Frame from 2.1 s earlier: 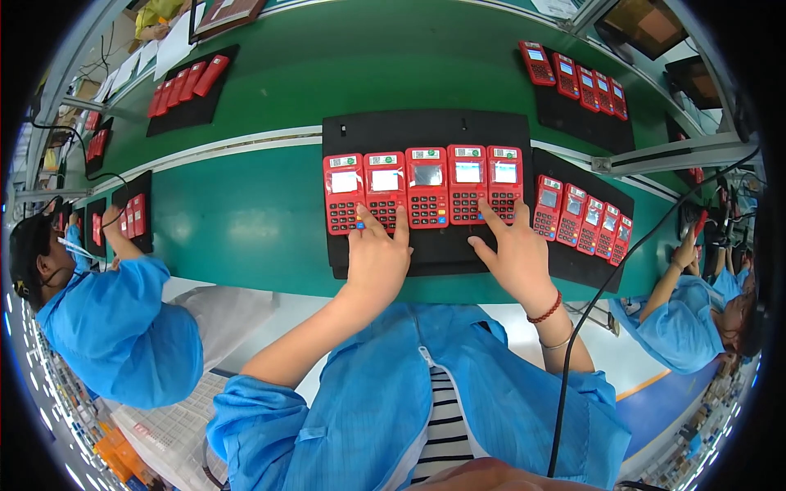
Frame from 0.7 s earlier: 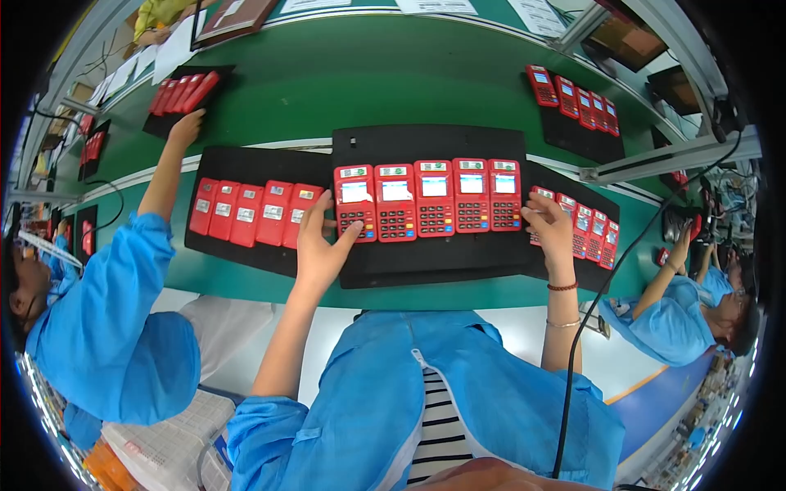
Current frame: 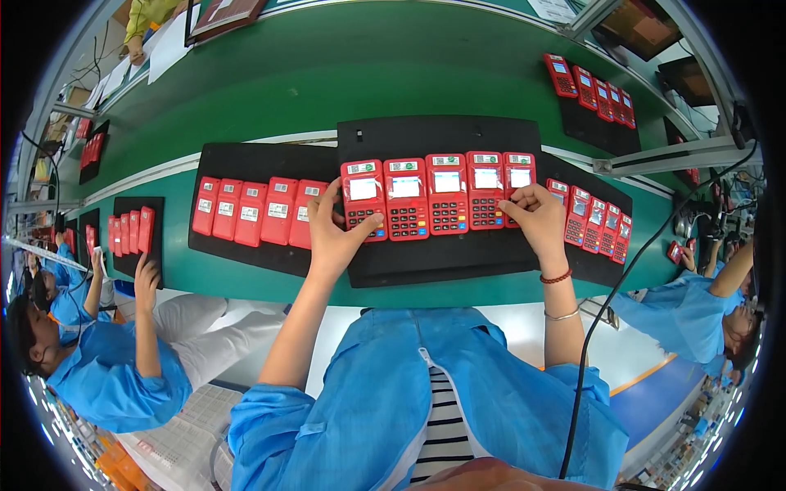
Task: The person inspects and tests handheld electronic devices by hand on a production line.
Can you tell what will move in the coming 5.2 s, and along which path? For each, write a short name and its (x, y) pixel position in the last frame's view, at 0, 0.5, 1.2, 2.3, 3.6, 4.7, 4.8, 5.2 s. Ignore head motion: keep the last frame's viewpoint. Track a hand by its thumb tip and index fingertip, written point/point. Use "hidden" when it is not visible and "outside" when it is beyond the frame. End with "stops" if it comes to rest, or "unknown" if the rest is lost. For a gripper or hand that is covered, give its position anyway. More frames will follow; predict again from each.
left hand: (377, 220)/(339, 182) (380, 223)/(342, 182) (377, 232)/(342, 185) (372, 228)/(344, 188) (443, 221)/(438, 182) (372, 226)/(356, 205) (352, 232)/(336, 213) (330, 247)/(316, 232)
right hand: (503, 205)/(514, 201) (466, 209)/(478, 205) (433, 224)/(443, 215) (421, 226)/(438, 224) (487, 218)/(502, 212) (518, 216)/(529, 193) (518, 216)/(527, 193) (518, 209)/(526, 191)

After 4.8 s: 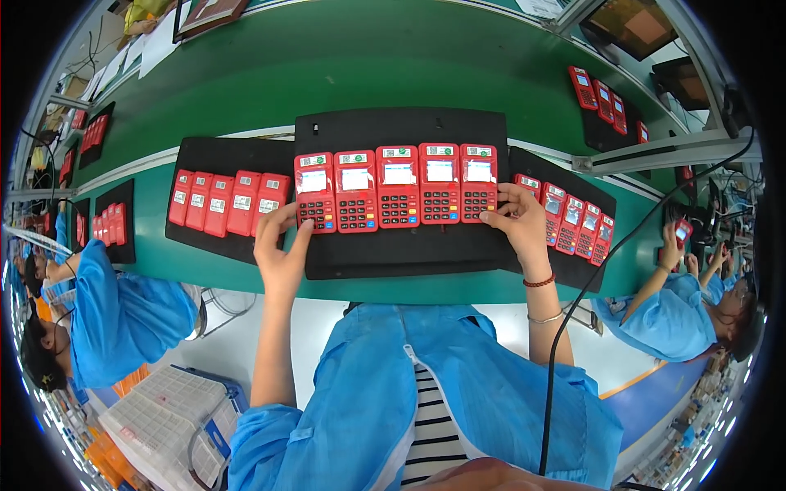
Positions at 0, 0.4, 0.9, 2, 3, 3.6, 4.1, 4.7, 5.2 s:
black foam tray with five red terminals: (402, 193) (402, 193) (400, 194) (426, 57) stops
black foam tray: (232, 200) (232, 200) (232, 200) (232, 200) (232, 200) (232, 200) (232, 200) (223, 200) (401, 193)
red payment terminal: hidden hidden hidden (452, 198) (443, 193) (440, 184) (440, 184) (440, 184) hidden
red payment terminal: hidden hidden hidden (478, 195) (478, 195) (500, 188) (470, 188) (470, 188) hidden
red payment terminal: (181, 198) (181, 198) (181, 198) (181, 198) (181, 198) (181, 198) (181, 198) (177, 209) (327, 203)
red payment terminal: (199, 200) (199, 200) (199, 200) (199, 200) (199, 200) (199, 200) (199, 200) (195, 210) (371, 198)
red payment terminal: (219, 205) (219, 205) (219, 205) (219, 205) (219, 205) (219, 205) (219, 205) (220, 212) (412, 197)
red payment terminal: (243, 203) (243, 203) (243, 203) (243, 203) (243, 203) (243, 203) (243, 203) (240, 204) (452, 186)
red payment terminal: (270, 205) (270, 205) (270, 205) (270, 205) (270, 205) (270, 205) (270, 205) (254, 203) (495, 181)
left hand: (309, 225)/(294, 206) (291, 239)/(278, 224) (313, 258)/(298, 234) (324, 229)/(308, 200) (358, 218)/(323, 179) (349, 240)/(331, 211) (240, 214)/(229, 202) (175, 211)/(168, 209) (325, 215)/(296, 190)
right hand: (483, 213)/(496, 189) (484, 205)/(495, 187) (493, 239)/(510, 203) (386, 213)/(394, 180) (446, 227)/(456, 188) (501, 209)/(509, 185) (382, 267)/(373, 240) (258, 225)/(273, 208) (499, 197)/(499, 181)

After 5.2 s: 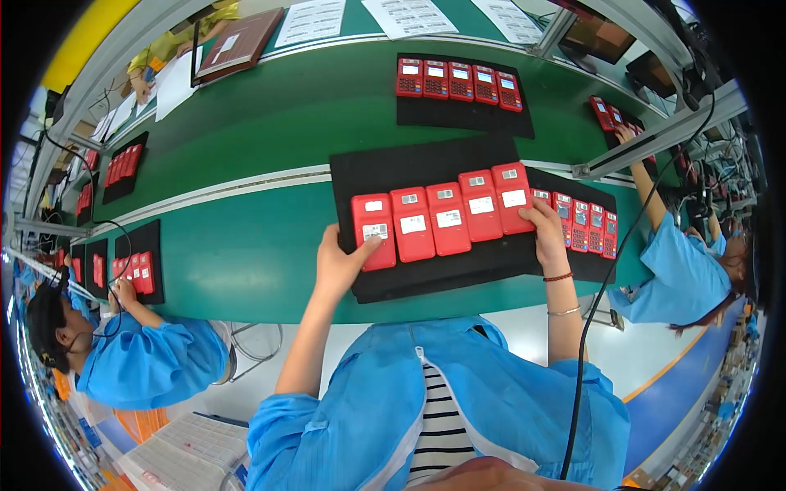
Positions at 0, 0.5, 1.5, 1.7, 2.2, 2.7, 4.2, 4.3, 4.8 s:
left hand: (370, 243)/(337, 224) (361, 249)/(348, 223) (420, 251)/(411, 222) (416, 251)/(406, 222) (396, 260)/(382, 235) (386, 264)/(386, 250) (422, 277)/(415, 235) (422, 277)/(415, 236) (432, 277)/(425, 233)
right hand: (518, 211)/(515, 198) (402, 248)/(407, 212) (500, 226)/(500, 196) (512, 215)/(511, 191) (525, 214)/(527, 194) (513, 237)/(514, 213) (488, 251)/(491, 218) stops

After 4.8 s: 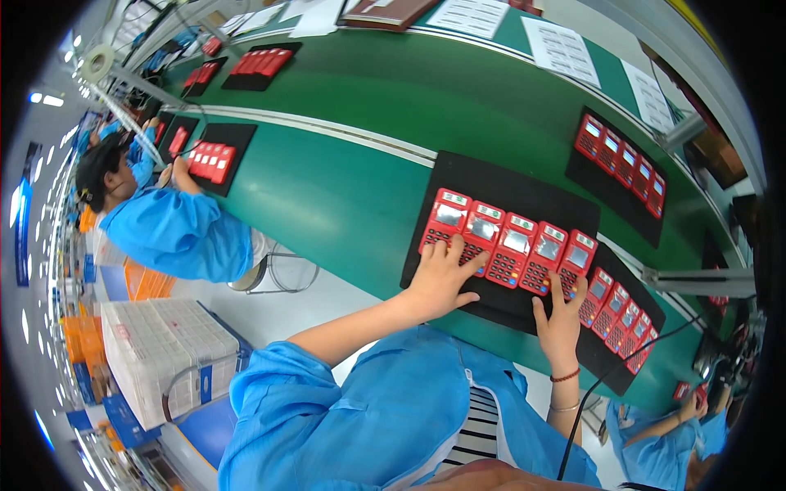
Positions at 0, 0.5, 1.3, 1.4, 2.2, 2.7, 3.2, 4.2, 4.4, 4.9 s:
left hand: (472, 297)/(486, 255) (473, 295)/(487, 254) (466, 294)/(481, 252) (464, 294)/(480, 253) (463, 293)/(479, 252) (461, 296)/(478, 253) (455, 295)/(468, 260) (461, 280)/(474, 253) stops
right hand: (539, 301)/(554, 273) (541, 300)/(555, 271) (536, 302)/(552, 272) (535, 303)/(550, 272) (535, 304)/(549, 273) (509, 295)/(523, 268) (507, 292)/(518, 266) (505, 290)/(517, 263) (506, 290)/(518, 263) (539, 305)/(563, 278)

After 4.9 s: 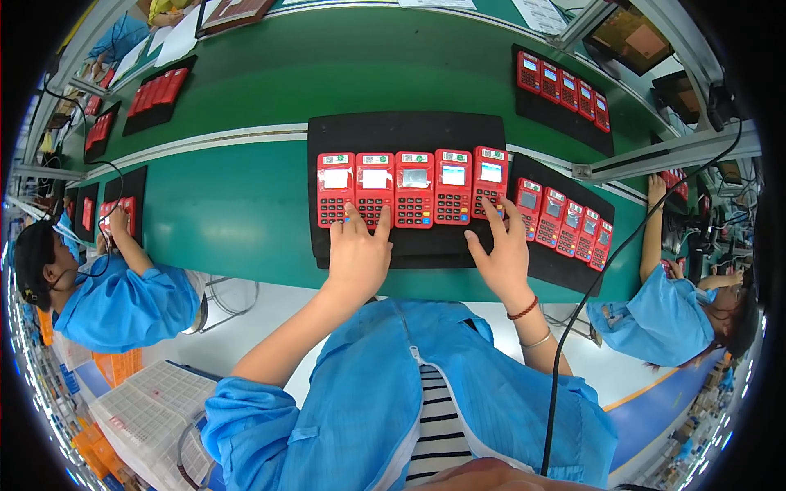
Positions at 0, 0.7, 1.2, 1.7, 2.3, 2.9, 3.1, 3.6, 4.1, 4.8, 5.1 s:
left hand: (383, 244)/(381, 208) (384, 244)/(382, 210) (387, 243)/(383, 210) (387, 243)/(382, 211) (375, 248)/(377, 212) (338, 209)/(316, 174) (346, 211)/(318, 169) (351, 211)/(321, 172) (352, 217)/(320, 173) (351, 223)/(326, 173) (350, 214)/(325, 172)
right hand: (470, 236)/(484, 200) (459, 246)/(471, 205) (461, 248)/(471, 204) (462, 249)/(470, 207) (443, 240)/(440, 211) (483, 202)/(492, 191) (471, 204)/(481, 195) (448, 207)/(457, 198) (429, 213)/(439, 205) (389, 224)/(402, 220) (390, 213)/(404, 213)

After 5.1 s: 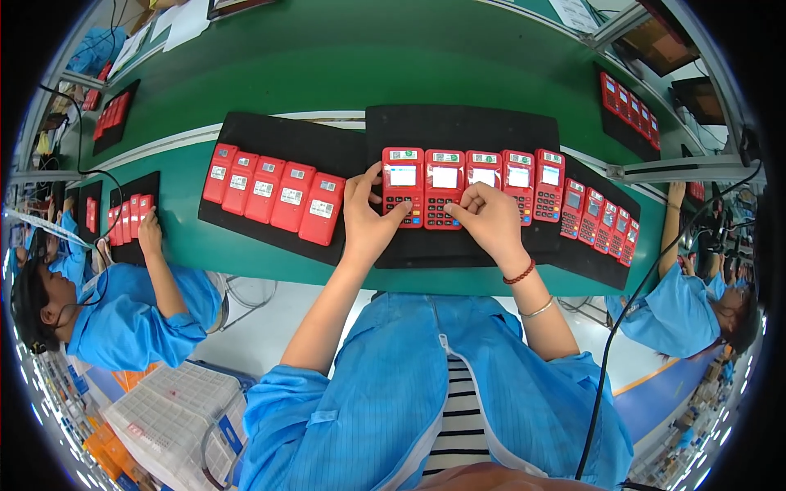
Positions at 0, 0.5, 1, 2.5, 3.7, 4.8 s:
black foam tray: (463, 188) (463, 188) (463, 188) (463, 188) (467, 188) (486, 70)
red payment terminal: (403, 187) (403, 187) (403, 187) (403, 187) (401, 188) (433, 49)
red payment terminal: (443, 189) (443, 189) (443, 189) (443, 189) (442, 190) (464, 56)
red payment terminal: (483, 184) (483, 184) (483, 184) (483, 184) (480, 191) (494, 65)
red payment terminal: (517, 187) (517, 187) (517, 187) (517, 187) (511, 190) (521, 71)
red payment terminal: (548, 185) (548, 185) (548, 185) (548, 185) (544, 185) (544, 75)
left hand: (407, 211)/(379, 165) (405, 222)/(380, 166) (470, 222)/(468, 175) (473, 223)/(468, 172) (378, 250)/(361, 223) (407, 231)/(391, 199)
right hand: (451, 211)/(465, 211) (453, 223)/(462, 215) (526, 207)/(559, 173) (532, 217)/(560, 177) (545, 223)/(565, 195) (544, 218)/(556, 202)

